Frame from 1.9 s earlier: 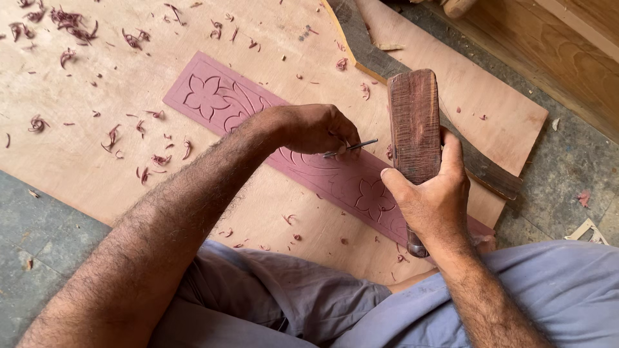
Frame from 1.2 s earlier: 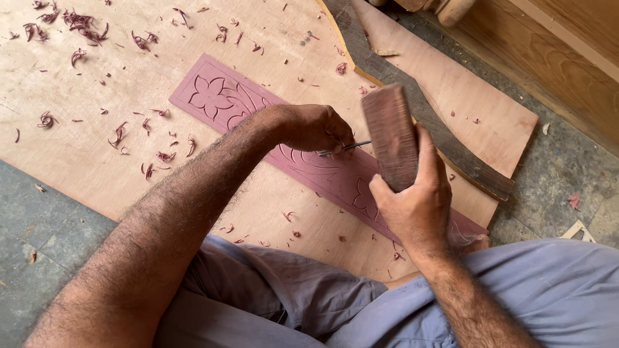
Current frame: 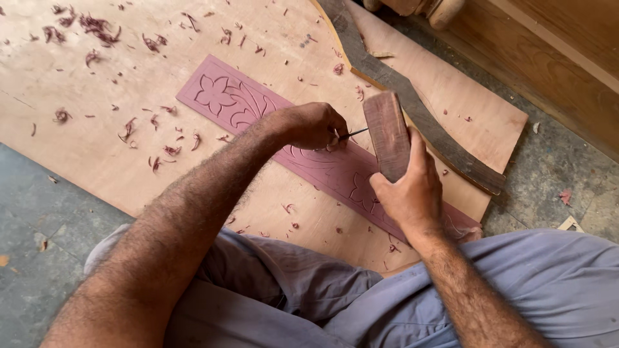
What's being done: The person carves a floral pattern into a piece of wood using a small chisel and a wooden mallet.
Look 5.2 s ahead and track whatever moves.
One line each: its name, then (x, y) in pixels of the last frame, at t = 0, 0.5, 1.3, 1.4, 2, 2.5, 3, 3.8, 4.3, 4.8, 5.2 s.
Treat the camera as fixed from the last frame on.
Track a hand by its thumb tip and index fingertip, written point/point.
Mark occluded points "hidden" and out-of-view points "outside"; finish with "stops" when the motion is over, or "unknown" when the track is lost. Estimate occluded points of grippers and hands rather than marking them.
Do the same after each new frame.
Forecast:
wooden mallet: (391, 153) (388, 147) (406, 139) (388, 144) (405, 127) (395, 113) (380, 130) (390, 136) (380, 92) (316, 68) (308, 82)
small metal chisel: (345, 136) (338, 129) (329, 122) (331, 121) (327, 115) (329, 115) (310, 116) (274, 146) (276, 142) (278, 135) (275, 134)
left hand: (328, 143)/(340, 148) (324, 139)/(335, 141) (321, 133)/(326, 133) (322, 136)/(325, 134) (317, 134)/(324, 130) (324, 126)/(329, 127) (309, 132)/(314, 132) (290, 153)/(277, 142) (283, 141)/(278, 139) (285, 140)/(281, 137) (282, 140)/(277, 133)
right hand: (377, 172)/(412, 122) (380, 169)/(411, 115) (382, 162)/(416, 123) (383, 170)/(410, 113) (381, 145)/(417, 105) (383, 140)/(409, 95) (377, 160)/(400, 111) (377, 153)/(389, 121) (384, 113)/(369, 50) (331, 86)/(312, 28) (319, 77)/(282, 69)

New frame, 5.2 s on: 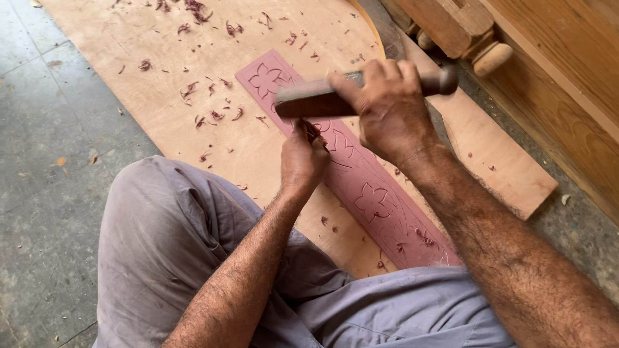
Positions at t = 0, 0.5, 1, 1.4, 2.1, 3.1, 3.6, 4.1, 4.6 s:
wooden mallet: (350, 93) (348, 93) (350, 91) (349, 81) (347, 87) (349, 97) (353, 101) (340, 107) (374, 75)
small metal chisel: (312, 131) (315, 132) (317, 129) (319, 130) (318, 129) (317, 139) (317, 144) (313, 144) (320, 143)
left hand: (316, 138)/(314, 132) (320, 140)/(318, 135) (321, 141)/(320, 136) (323, 141)/(322, 137) (324, 142)/(321, 137) (328, 144)/(320, 141) (324, 146)/(319, 143) (322, 147)/(317, 145) (331, 142)/(331, 143)
right hand: (361, 92)/(333, 76) (361, 97)/(333, 70) (361, 94)/(338, 68) (372, 116)/(356, 64) (362, 114)/(354, 61) (360, 96)/(340, 76) (359, 99)/(333, 81) (346, 105)/(325, 87) (379, 104)/(408, 51)

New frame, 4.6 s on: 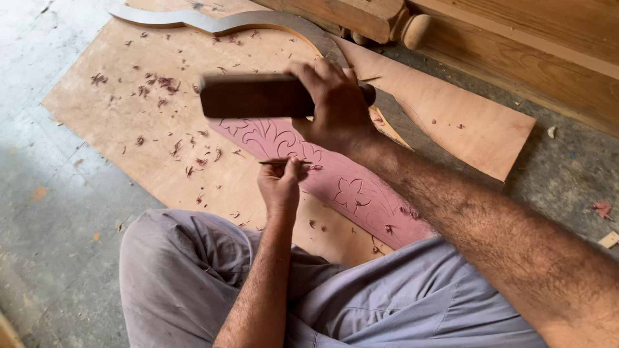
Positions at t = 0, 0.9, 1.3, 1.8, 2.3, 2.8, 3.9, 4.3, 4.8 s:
wooden mallet: (276, 96) (271, 122) (263, 135) (276, 135) (261, 138) (270, 138) (290, 129) (377, 72) (392, 125)
small metal chisel: (284, 162) (283, 165) (283, 167) (284, 172) (284, 173) (285, 175) (298, 168) (300, 169) (303, 170)
left hand: (293, 159)/(293, 159) (288, 160)/(285, 162) (292, 163)/(289, 163) (291, 163)/(290, 166) (294, 163)/(292, 161) (295, 165)/(297, 161) (299, 167)/(301, 161) (256, 149)/(258, 140) (303, 171)/(304, 169)
right hand: (295, 115)/(288, 69) (287, 127)/(269, 94) (279, 128)/(253, 112) (277, 140)/(259, 125) (273, 130)/(252, 116) (286, 128)/(258, 128) (306, 123)/(278, 127) (385, 90)/(369, 51) (399, 156)/(400, 110)

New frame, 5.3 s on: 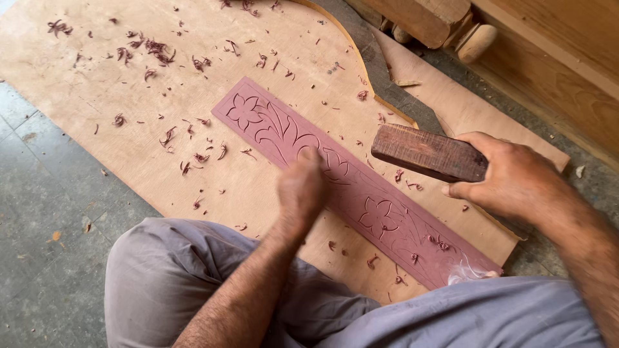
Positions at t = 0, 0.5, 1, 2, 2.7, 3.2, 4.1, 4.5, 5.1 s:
wooden mallet: (447, 159) (425, 151) (421, 152) (429, 165) (429, 165) (429, 165) (420, 159) (416, 154) (356, 99)
small metal chisel: hidden hidden hidden (342, 175) (339, 179) (337, 183) (288, 133) (311, 161) (313, 165)
left hand: (318, 169)/(314, 163) (260, 178)/(270, 164) (330, 199)/(332, 172) (328, 195)/(330, 165) (331, 206)/(336, 177) (321, 201)/(327, 177) (284, 151)/(291, 140) (311, 153)/(307, 151) (319, 162)/(316, 161)
right hand: (452, 198)/(463, 151) (426, 181)/(443, 141) (423, 185)/(448, 138) (439, 163)/(465, 129) (448, 168)/(466, 131) (443, 170)/(449, 141) (411, 179)/(439, 144) (410, 179)/(441, 148) (362, 112)/(357, 70)

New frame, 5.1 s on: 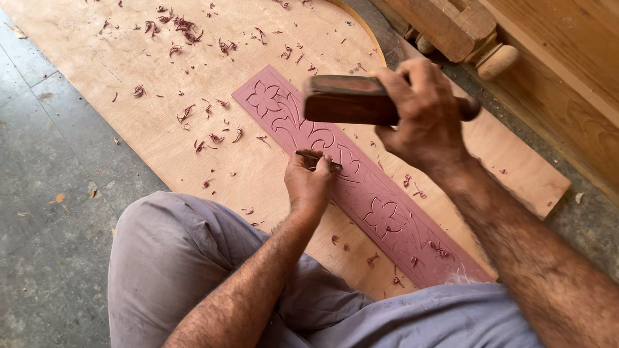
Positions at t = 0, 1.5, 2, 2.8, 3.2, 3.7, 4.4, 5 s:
wooden mallet: (375, 102) (356, 118) (352, 118) (363, 117) (467, 85) (466, 145) (447, 139) (442, 146)
small metal chisel: (319, 159) (323, 157) (322, 158) (343, 160) (346, 136) (375, 149) (380, 157) (384, 156)
left hand: (326, 158)/(323, 157) (327, 158)/(325, 154) (327, 158)/(327, 155) (347, 161)/(347, 153) (347, 139)/(357, 128) (367, 157)/(383, 155) (371, 158)/(385, 164) (378, 160)/(389, 165)
right hand: (379, 115)/(383, 73) (369, 122)/(346, 94) (361, 115)/(339, 94) (370, 119)/(354, 95) (463, 118)/(496, 65) (440, 175)/(480, 140) (427, 169)/(465, 124) (425, 172)/(465, 131)

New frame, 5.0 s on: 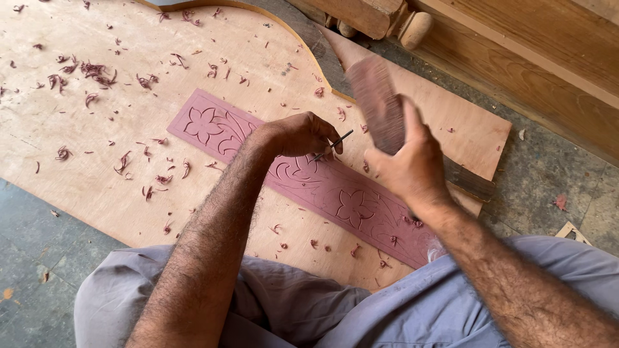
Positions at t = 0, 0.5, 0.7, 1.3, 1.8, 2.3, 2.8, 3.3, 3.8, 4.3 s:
wooden mallet: (383, 120) (378, 125) (375, 126) (370, 118) (368, 116) (361, 113) (363, 116) (351, 123) (354, 129) (350, 129)
small metal chisel: (333, 145) (332, 143) (331, 142) (321, 139) (318, 138) (314, 139) (312, 136) (305, 150) hidden hidden
left hand: (328, 151)/(341, 152) (324, 148)/(338, 152) (324, 149)/(335, 151) (318, 149)/(326, 148) (313, 150)/(321, 147) (314, 150)/(320, 148) (310, 147)/(316, 146) (307, 154)/(312, 152) (286, 194)/(291, 190) (337, 212)/(328, 217)
right hand: (373, 152)/(400, 100) (370, 155)/(394, 100) (369, 157)/(391, 101) (367, 154)/(388, 94) (366, 150)/(374, 89) (377, 150)/(370, 96) (379, 149)/(371, 94) (370, 155)/(358, 103) (368, 161)/(371, 116) (360, 157)/(366, 124)

